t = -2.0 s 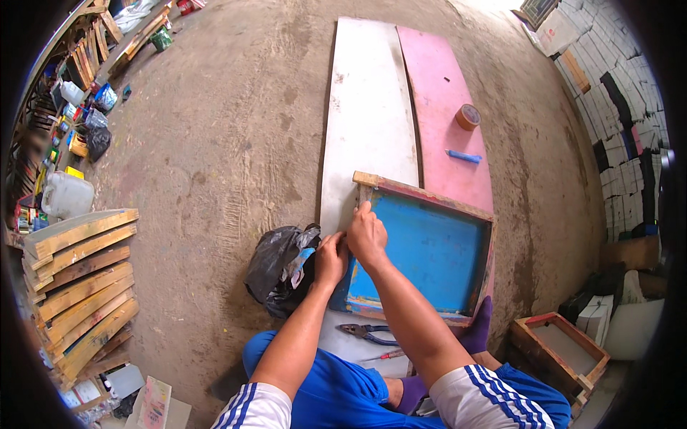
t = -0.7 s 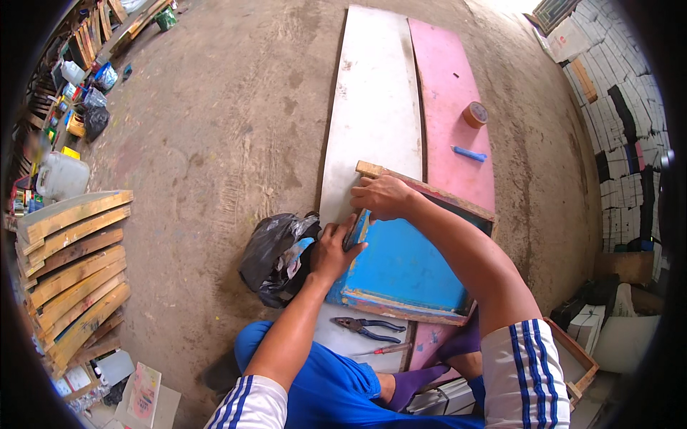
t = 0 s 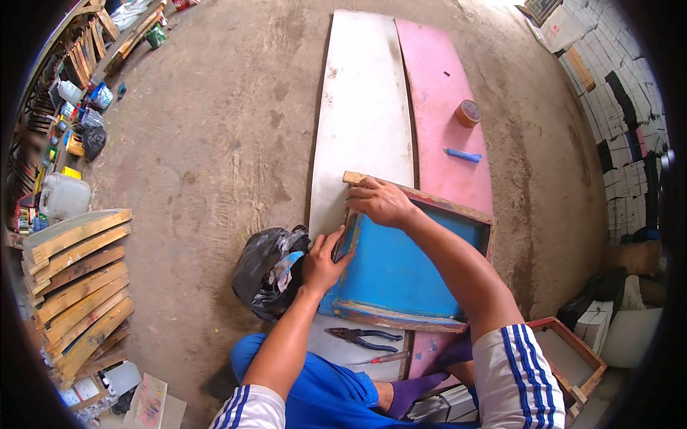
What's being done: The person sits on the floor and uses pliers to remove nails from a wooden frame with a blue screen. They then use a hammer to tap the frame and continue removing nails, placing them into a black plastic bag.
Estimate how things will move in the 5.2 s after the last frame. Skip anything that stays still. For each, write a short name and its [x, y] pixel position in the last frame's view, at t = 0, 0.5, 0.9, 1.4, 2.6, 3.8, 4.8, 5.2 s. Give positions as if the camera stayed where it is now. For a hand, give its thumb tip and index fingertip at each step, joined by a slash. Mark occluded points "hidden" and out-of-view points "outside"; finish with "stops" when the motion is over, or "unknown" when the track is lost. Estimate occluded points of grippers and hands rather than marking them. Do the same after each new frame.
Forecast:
right hand: [357, 211]/[354, 206] [353, 212]/[352, 206] [354, 212]/[353, 203] [369, 204]/[360, 201] [359, 189]/[367, 204] [367, 191]/[376, 200] [368, 201]/[377, 196] [367, 215]/[364, 212]

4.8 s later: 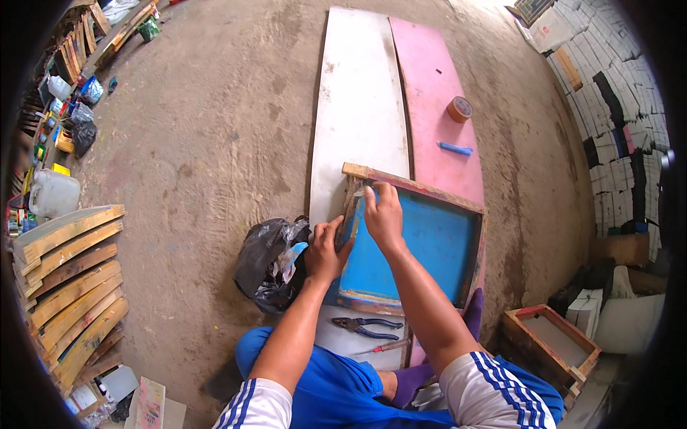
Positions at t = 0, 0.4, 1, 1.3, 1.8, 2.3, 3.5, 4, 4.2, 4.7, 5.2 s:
paint-stained tape strip: [360, 195] [359, 201] [354, 235] [359, 249] [350, 237] [340, 277] [328, 287] [331, 302] [331, 304] [363, 334] [358, 335]
left hand: [353, 241]/[339, 217] [352, 242]/[339, 217] [347, 240]/[336, 215] [343, 243]/[330, 217] [334, 261]/[315, 250] [330, 265]/[315, 248] [335, 263]/[320, 258] [335, 261]/[324, 256] [335, 259]/[324, 253] [339, 258]/[328, 251] [347, 283]/[339, 272]
right hand: [366, 192]/[375, 187] [365, 205]/[362, 203] [374, 251]/[372, 249] [381, 267]/[382, 266] [366, 226]/[364, 234] [353, 278]/[359, 277] [330, 299]/[340, 302] [340, 321]/[346, 326] [341, 324]/[346, 328] [366, 354]/[371, 357] [389, 340]/[384, 330]

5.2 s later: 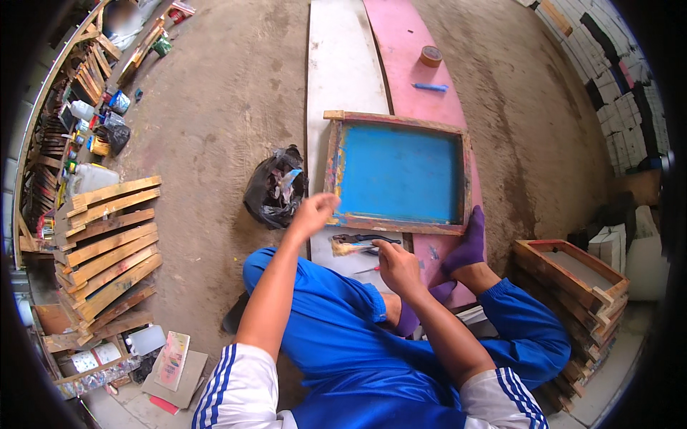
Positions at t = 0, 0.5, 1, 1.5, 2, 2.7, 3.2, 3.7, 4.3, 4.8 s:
black plastic bag: [275, 188] [275, 188] [270, 193] [262, 193] stops
paint-stained tape strip: [353, 248] [319, 206] [261, 192] hidden hidden hidden hidden hidden hidden hidden
left hand: [339, 200]/[335, 198] [278, 198]/[313, 191] [249, 223]/[263, 209] [250, 216]/[265, 204] [298, 195]/[305, 200] [313, 206]/[309, 203] [314, 204]/[309, 202] [311, 206]/[306, 203] [315, 205]/[311, 202] [316, 203]/[311, 200]
right hand: [383, 253]/[377, 242] [317, 207]/[322, 200] [268, 196]/[267, 189] [264, 192]/[271, 177] [336, 217]/[341, 216] [330, 217]/[331, 221] stops

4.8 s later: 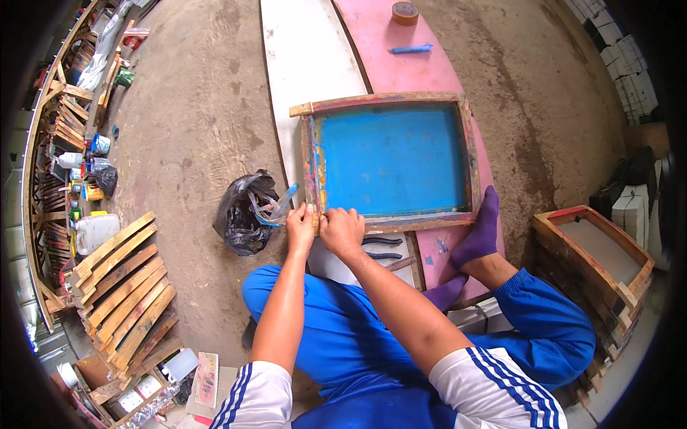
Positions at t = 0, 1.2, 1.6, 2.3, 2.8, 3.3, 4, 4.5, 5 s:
thin tape strip: hidden hidden hidden hidden hidden hidden hidden [334, 171] [319, 175]
left hand: [309, 205]/[305, 201] [310, 211]/[306, 207] [311, 211]/[306, 209] [314, 209]/[308, 205] [313, 209]/[307, 205] [305, 196]/[306, 200] [303, 197]/[304, 198] [306, 196]/[305, 198] [307, 190]/[299, 187]
right hand: [324, 217]/[328, 219] [336, 235]/[326, 226] [330, 232]/[337, 226] [326, 223]/[333, 225] [327, 223]/[333, 222] [326, 226]/[330, 225] [328, 217]/[332, 215] [363, 184]/[363, 186] [332, 187]/[334, 184]

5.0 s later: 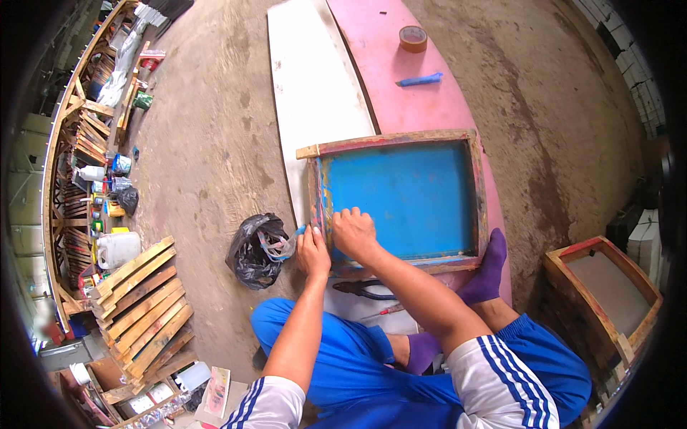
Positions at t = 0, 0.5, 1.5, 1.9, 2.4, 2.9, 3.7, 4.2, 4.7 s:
thin tape strip: [327, 214] [339, 193] [334, 187] [333, 182] [322, 181] [325, 177] [358, 169] [276, 238] [256, 243]
left hand: [316, 229]/[309, 224] [322, 224]/[309, 210] [322, 225]/[310, 213] [323, 225]/[310, 212] [324, 226]/[311, 211] [325, 225]/[312, 212] [322, 227]/[310, 212] [316, 277]/[307, 270] [262, 265]/[262, 262]
right hand: [340, 227]/[342, 223] [355, 210]/[357, 213] [323, 190]/[327, 196] [327, 190]/[329, 194] [334, 190]/[335, 188] [326, 183]/[331, 190] [359, 180]/[357, 178] [292, 206]/[284, 214] [257, 256]/[254, 251]

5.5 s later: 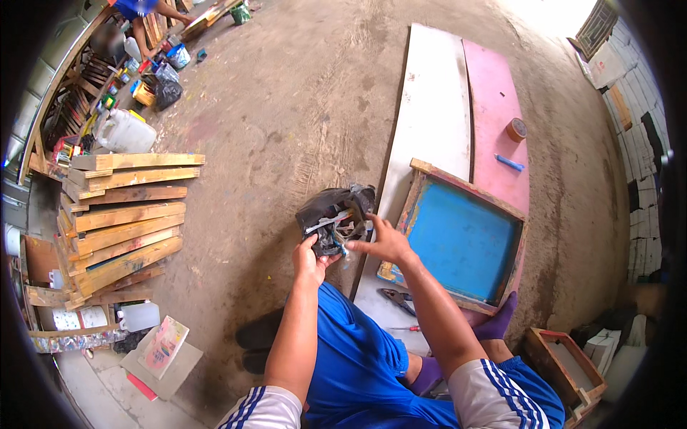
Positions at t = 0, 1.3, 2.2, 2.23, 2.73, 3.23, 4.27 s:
left hand: [316, 234]/[324, 235] [317, 234]/[308, 227] [402, 238]/[388, 216] [401, 237]/[388, 217] [399, 236]/[385, 222] [400, 238]/[388, 223] [395, 240]/[384, 226]
right hand: [355, 247]/[372, 217] [343, 233]/[342, 224] [417, 191]/[414, 196] [417, 191]/[414, 196] [417, 190]/[412, 196] [418, 191]/[418, 197] [416, 195]/[418, 197]

